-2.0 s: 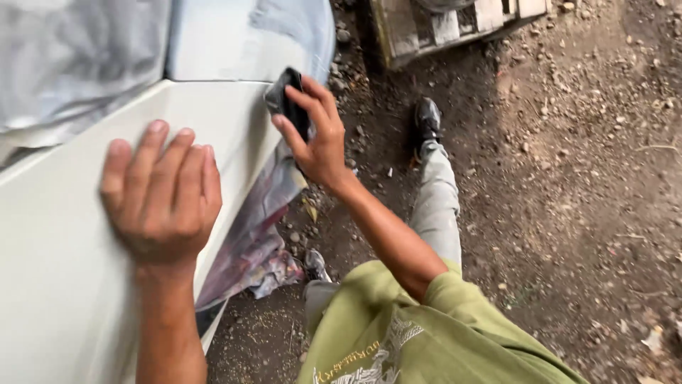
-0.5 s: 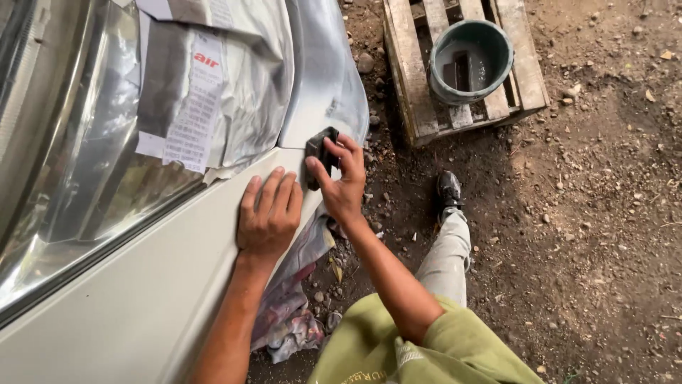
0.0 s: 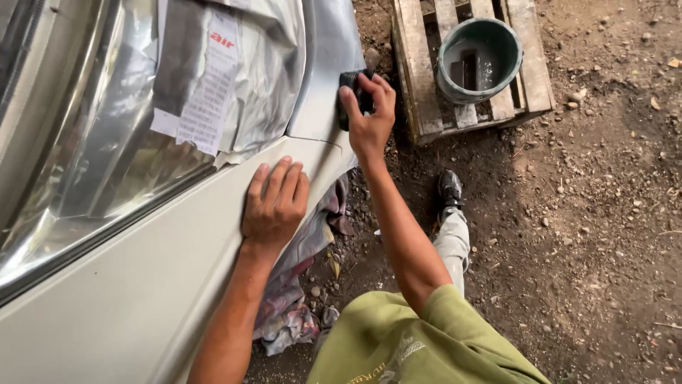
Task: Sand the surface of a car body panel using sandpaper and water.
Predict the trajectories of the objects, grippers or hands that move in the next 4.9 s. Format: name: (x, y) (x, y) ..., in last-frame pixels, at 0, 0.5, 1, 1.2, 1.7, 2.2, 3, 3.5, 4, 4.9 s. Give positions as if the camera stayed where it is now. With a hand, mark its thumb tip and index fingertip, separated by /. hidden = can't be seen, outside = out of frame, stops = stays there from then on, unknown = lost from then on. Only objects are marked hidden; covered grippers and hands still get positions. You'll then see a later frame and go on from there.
black sanding block: (356, 98) (329, 143) (353, 98) (344, 115) (334, 150) (358, 104) (335, 128) (346, 82) (350, 69) (506, 55)
dark gray sandpaper sheet: (353, 94) (326, 140) (349, 95) (341, 112) (331, 147) (355, 101) (332, 125) (342, 78) (346, 66) (504, 54)
left hand: (299, 179)/(298, 174) (299, 181)/(298, 174) (301, 183)/(300, 176) (300, 183)/(298, 176) (301, 179)/(299, 173) (303, 177)/(300, 171) (305, 177)/(302, 172) (305, 177)/(301, 171) (302, 179)/(298, 173) (341, 147)/(328, 132)
right hand: (338, 103)/(353, 89) (320, 143)/(333, 124) (339, 101)/(351, 86) (328, 124)/(339, 107) (331, 141)/(343, 125) (347, 107)/(358, 94) (327, 123)/(340, 105) (333, 98)/(343, 77) (337, 80)/(344, 56) (496, 52)/(505, 46)

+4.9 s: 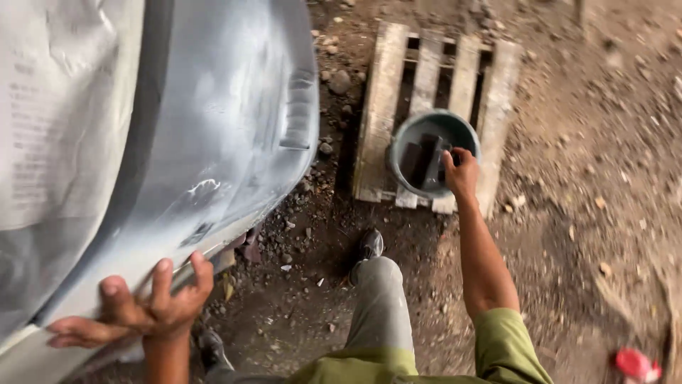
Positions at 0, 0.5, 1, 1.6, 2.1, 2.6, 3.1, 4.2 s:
black sanding block: (453, 160) (444, 167) (186, 215) (199, 195) (161, 224) (133, 264) (171, 196) (234, 191)
dark gray sandpaper sheet: (451, 158) (443, 166) (179, 208) (194, 188) (156, 218) (129, 259) (165, 190) (230, 184)
left hand: (188, 259)/(156, 256) (199, 274)/(161, 266) (118, 334)/(97, 314) (83, 365)/(78, 338) (94, 364)/(81, 343) (77, 367)/(71, 353) (82, 362)/(78, 345) (99, 364)/(90, 345)
right hand: (445, 153)/(456, 149) (434, 152)/(444, 152) (169, 237)/(174, 204) (185, 202)/(197, 177) (150, 237)/(159, 209) (143, 257)/(147, 231) (164, 201)/(195, 172) (221, 200)/(244, 177)

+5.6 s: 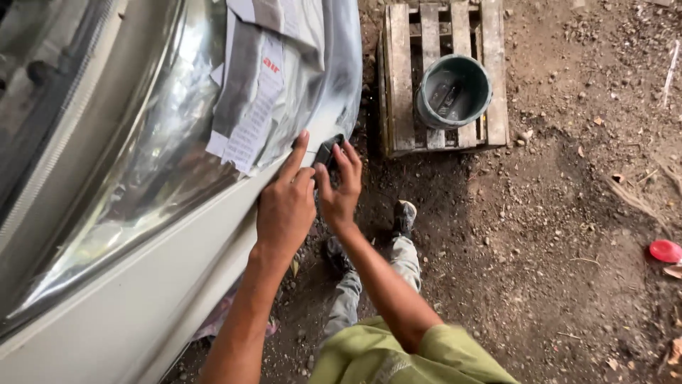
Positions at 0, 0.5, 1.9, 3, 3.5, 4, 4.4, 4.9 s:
black sanding block: (329, 156) (362, 100) (331, 124) (332, 141) (337, 139) (354, 118) (369, 92) (390, 161)
dark gray sandpaper sheet: (327, 153) (360, 95) (329, 120) (330, 138) (335, 136) (352, 113) (366, 89) (390, 157)
left hand: (308, 178)/(309, 170) (313, 182)/(310, 173) (300, 191)/(301, 192) (305, 182)/(304, 184) (300, 188)/(303, 175) (319, 181)/(322, 151) (313, 173)/(322, 134) (347, 128)/(360, 87)
right hand: (320, 165)/(334, 146) (358, 97)/(370, 79) (315, 147)/(319, 123) (321, 159)/(326, 138) (338, 136)/(348, 115) (338, 125)/(352, 105) (367, 88)/(377, 70) (391, 160)/(397, 147)

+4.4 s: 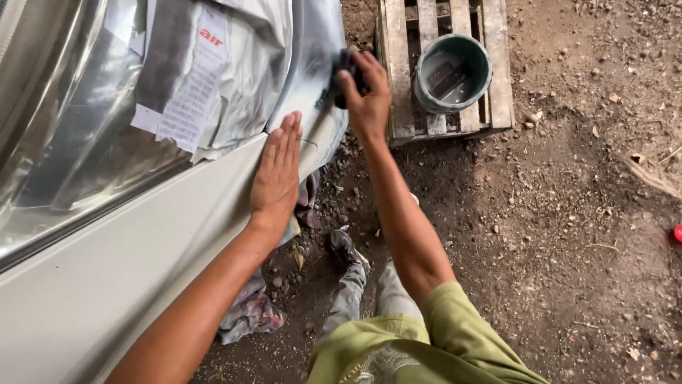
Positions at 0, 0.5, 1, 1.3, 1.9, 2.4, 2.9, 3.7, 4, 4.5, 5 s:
black sanding block: (347, 78) (376, 149) (320, 137) (328, 131) (322, 137) (325, 132) (341, 110) (323, 148) (332, 150) (339, 130) (318, 152)
dark gray sandpaper sheet: (344, 75) (375, 146) (319, 133) (327, 127) (321, 131) (324, 128) (340, 106) (323, 144) (332, 147) (337, 127) (317, 147)
left hand: (290, 163)/(296, 123) (327, 117)/(336, 73) (284, 164)/(296, 123) (292, 161)/(306, 122) (293, 161)/(302, 120) (293, 157)/(307, 117) (294, 158)/(309, 119) (301, 155)/(318, 119) (322, 133)/(334, 101) (313, 124)/(327, 89) (301, 159)/(307, 124)
right hand: (345, 74)/(354, 54) (376, 148)/(383, 135) (312, 134)/(330, 117) (323, 128)/(335, 112) (314, 140)/(329, 121) (323, 129)/(334, 114) (338, 104)/(346, 93) (322, 138)/(335, 123) (324, 146)/(333, 133) (336, 123)/(346, 113) (311, 156)/(324, 139)

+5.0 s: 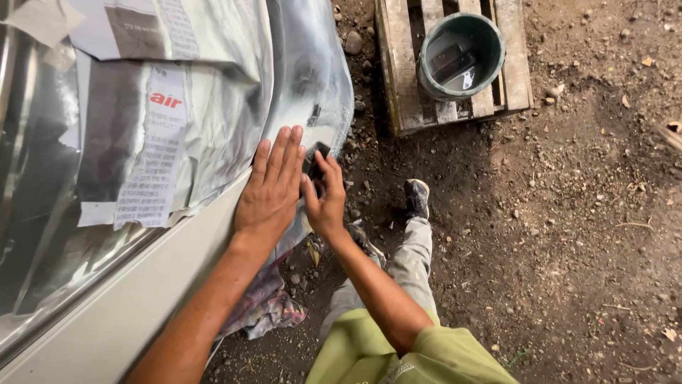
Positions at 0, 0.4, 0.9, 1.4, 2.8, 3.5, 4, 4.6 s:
black sanding block: (317, 163) (322, 166) (311, 168) (315, 173) (327, 150) (360, 178) (430, 175) hidden
dark gray sandpaper sheet: (315, 159) (321, 161) (310, 163) (313, 168) (326, 146) (359, 175) (429, 171) (446, 61)
left hand: (296, 180)/(299, 142) (291, 174)/(295, 133) (289, 182)/(291, 138) (291, 177)/(297, 134) (298, 176)/(307, 134) (312, 155)/(330, 120) (373, 167)/(354, 139) (433, 158)/(422, 160)
right hand: (309, 170)/(322, 148) (316, 164)/(327, 146) (302, 178)/(316, 156) (308, 169)/(319, 151) (322, 149)/(337, 133) (362, 173)/(363, 160) (438, 170)/(433, 159) (448, 73)/(452, 55)

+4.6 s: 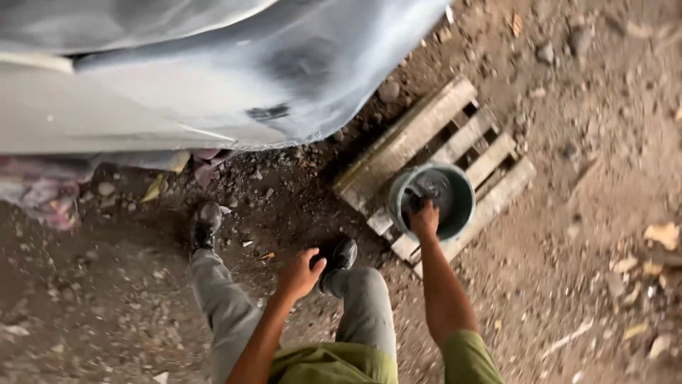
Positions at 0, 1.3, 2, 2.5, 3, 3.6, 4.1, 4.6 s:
black sanding block: hidden (265, 254) (368, 239) (405, 246) (417, 269) (411, 266) (419, 252) (439, 240)
dark gray sandpaper sheet: (416, 198) (258, 246) (333, 237) hidden hidden hidden hidden hidden
dark gray sandpaper sheet: (416, 216) (416, 216) (416, 216) (416, 216) (418, 212) (421, 207) (435, 223) (437, 210)
left hand: (323, 260)/(315, 248) (220, 266)/(259, 214) (343, 233)/(353, 220) (389, 248)/(387, 236) (400, 265)/(407, 260) (394, 262)/(401, 257) (404, 248)/(411, 244) (425, 233)/(435, 225)
right hand: (407, 208)/(423, 200) (270, 223)/(261, 202) (366, 279)/(348, 281) (450, 218)/(441, 213) (403, 222)/(395, 203) (436, 211)/(435, 206) (442, 222)/(427, 205) (447, 204)/(444, 206)

